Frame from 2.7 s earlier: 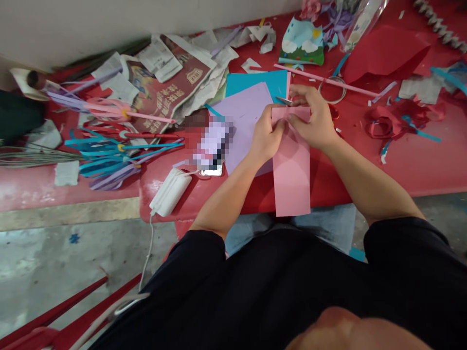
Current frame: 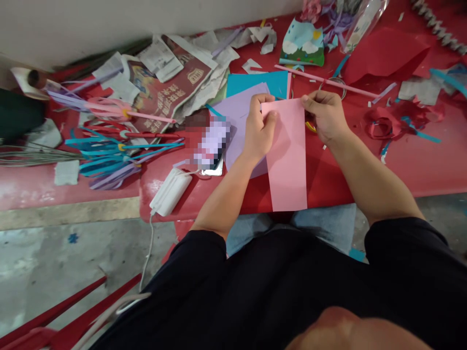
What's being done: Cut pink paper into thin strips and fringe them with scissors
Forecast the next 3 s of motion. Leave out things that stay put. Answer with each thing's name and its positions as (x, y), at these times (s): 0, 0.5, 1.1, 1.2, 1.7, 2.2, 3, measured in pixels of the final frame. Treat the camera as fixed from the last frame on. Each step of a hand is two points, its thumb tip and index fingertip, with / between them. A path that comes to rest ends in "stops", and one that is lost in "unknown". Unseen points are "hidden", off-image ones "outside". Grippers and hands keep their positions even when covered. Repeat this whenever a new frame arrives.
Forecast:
pink paper sheet: (286, 156) (282, 156) (284, 154) (287, 153) (280, 149) (278, 146) (278, 140)
left hand: (274, 114)/(271, 101) (270, 113)/(266, 99) (270, 110)/(266, 98) (271, 114)/(267, 99) (262, 105)/(260, 94) (261, 97)/(256, 93) (251, 93)/(244, 91)
right hand: (296, 89)/(306, 107) (285, 103)/(298, 109) (281, 113)/(298, 112) (282, 110)/(297, 113) (280, 123)/(293, 114) (278, 124)/(287, 118) (278, 123)/(286, 119)

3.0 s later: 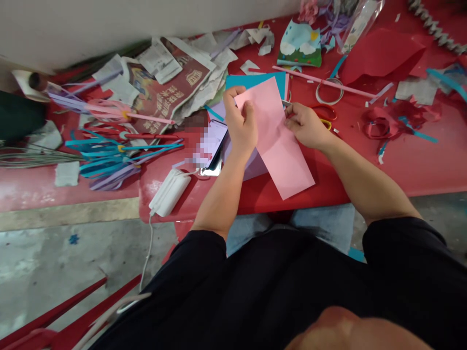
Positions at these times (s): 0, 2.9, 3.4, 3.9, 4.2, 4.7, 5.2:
pink paper sheet: (276, 140) (227, 88) (228, 91) (275, 119) (276, 123) (273, 133) (282, 137)
left hand: (249, 94)/(242, 92) (217, 84)/(212, 85) (217, 88)/(216, 86) (272, 110)/(266, 96) (276, 112)/(272, 97) (273, 103)/(273, 105) (275, 106)/(291, 127)
right hand: (276, 123)/(284, 120) (273, 129)/(278, 115) (276, 124)/(285, 115) (276, 118)/(290, 119) (276, 121)/(285, 103) (273, 125)/(273, 128) (282, 107)/(290, 95)

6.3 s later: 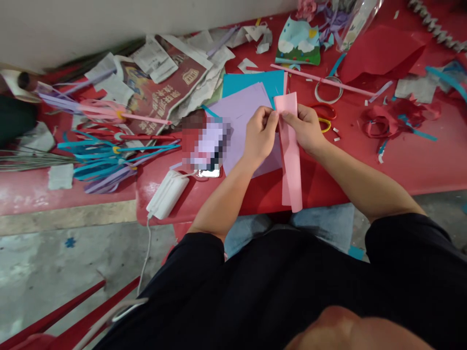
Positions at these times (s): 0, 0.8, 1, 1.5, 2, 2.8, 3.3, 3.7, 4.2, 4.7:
pink paper sheet: (290, 152) (286, 159) (285, 159) (285, 162) (286, 163) (287, 165) (283, 161) (283, 156) (282, 145) (281, 137)
left hand: (280, 107)/(276, 124) (272, 110)/(273, 125) (274, 111)/(273, 125) (276, 115)/(275, 128) (278, 114)/(278, 129) (281, 116)/(278, 131) (273, 107)/(271, 127) (269, 104)/(265, 126) (273, 112)/(272, 127) (273, 109)/(274, 126)
right hand: (280, 108)/(286, 120) (276, 115)/(277, 128) (278, 114)/(280, 129) (287, 105)/(285, 122) (288, 101)/(289, 122) (290, 99)/(296, 121) (286, 105)/(292, 126) (281, 108)/(291, 128) (284, 106)/(292, 126) (287, 106)/(294, 126)

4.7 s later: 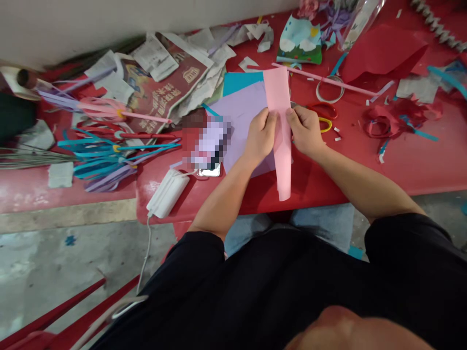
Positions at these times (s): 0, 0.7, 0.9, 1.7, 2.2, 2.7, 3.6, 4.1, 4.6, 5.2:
pink paper sheet: (282, 136) (285, 119) (281, 114) (284, 96) (288, 75) (296, 61) (277, 66) (270, 93) (276, 90) (280, 86)
left hand: (275, 108)/(275, 126) (281, 113)/(280, 128) (275, 108)/(272, 126) (281, 111)/(278, 129) (283, 113)/(280, 129) (291, 108)/(285, 131) (275, 108)/(270, 128) (267, 107)/(266, 126) unknown
right hand: (289, 105)/(295, 125) (292, 103)/(298, 123) (288, 107)/(294, 127) (292, 101)/(300, 123) (296, 99)/(302, 122) (303, 89)/(297, 115) (286, 108)/(291, 127) (282, 114)/(291, 131) (287, 106)/(291, 127) (289, 103)/(295, 123)

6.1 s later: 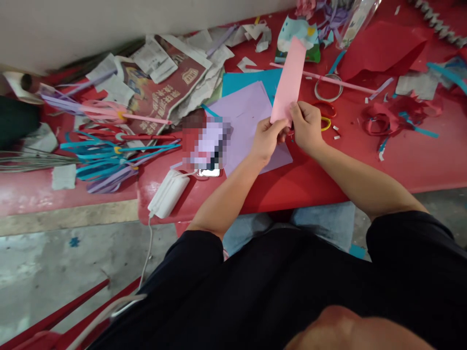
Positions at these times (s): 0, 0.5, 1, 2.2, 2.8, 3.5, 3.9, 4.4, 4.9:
pink paper sheet: (289, 83) (297, 86) (314, 78) (297, 98) (276, 113) (243, 102) (235, 106) (231, 110) (237, 113)
left hand: (291, 114)/(284, 133) (293, 110)/(282, 134) (289, 113)/(284, 133) (276, 106)/(282, 134) (287, 109)/(276, 137) (244, 88)/(250, 96) (213, 90)/(240, 98) (204, 77)/(236, 110) (220, 78)/(243, 114)
right hand: (293, 97)/(294, 122) (283, 97)/(289, 123) (323, 70)/(316, 103) (327, 92)/(309, 117) (344, 64)/(328, 94) (280, 111)/(294, 108) (271, 132)/(282, 123) (273, 142)/(273, 138) (262, 145)/(270, 134)

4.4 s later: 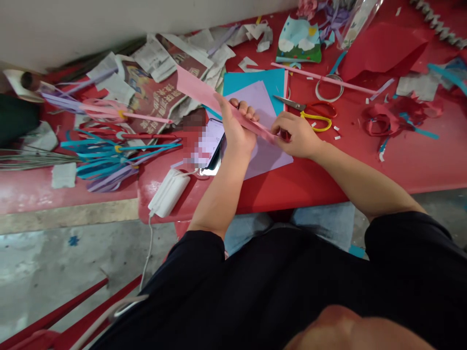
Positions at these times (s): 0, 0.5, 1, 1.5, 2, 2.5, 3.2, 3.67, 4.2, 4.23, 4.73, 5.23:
pink paper sheet: (232, 110) (238, 113) (233, 117) (234, 115) (239, 122) (254, 134) (270, 101) (276, 101) (293, 114) (293, 114) (287, 124) (282, 139)
left hand: (206, 76)/(237, 109) (222, 78)/(244, 114) (217, 74)/(237, 118) (209, 79)/(231, 112) (178, 80)/(209, 110) (201, 85)/(223, 114) (283, 98)/(282, 116) (282, 98)/(278, 125) (302, 120)/(291, 140) (302, 120)/(291, 141) (300, 114)/(290, 136) (298, 116)/(291, 138)
right hand: (274, 142)/(274, 138) (263, 145)/(271, 134) (259, 137)/(271, 140) (264, 137)/(267, 141) (267, 141)/(270, 144) (259, 142)/(263, 151) (267, 113)/(275, 126) (280, 102)/(291, 119) (279, 103)/(290, 119) (280, 102)/(291, 118) (280, 99)/(291, 115) (284, 92)/(297, 113)

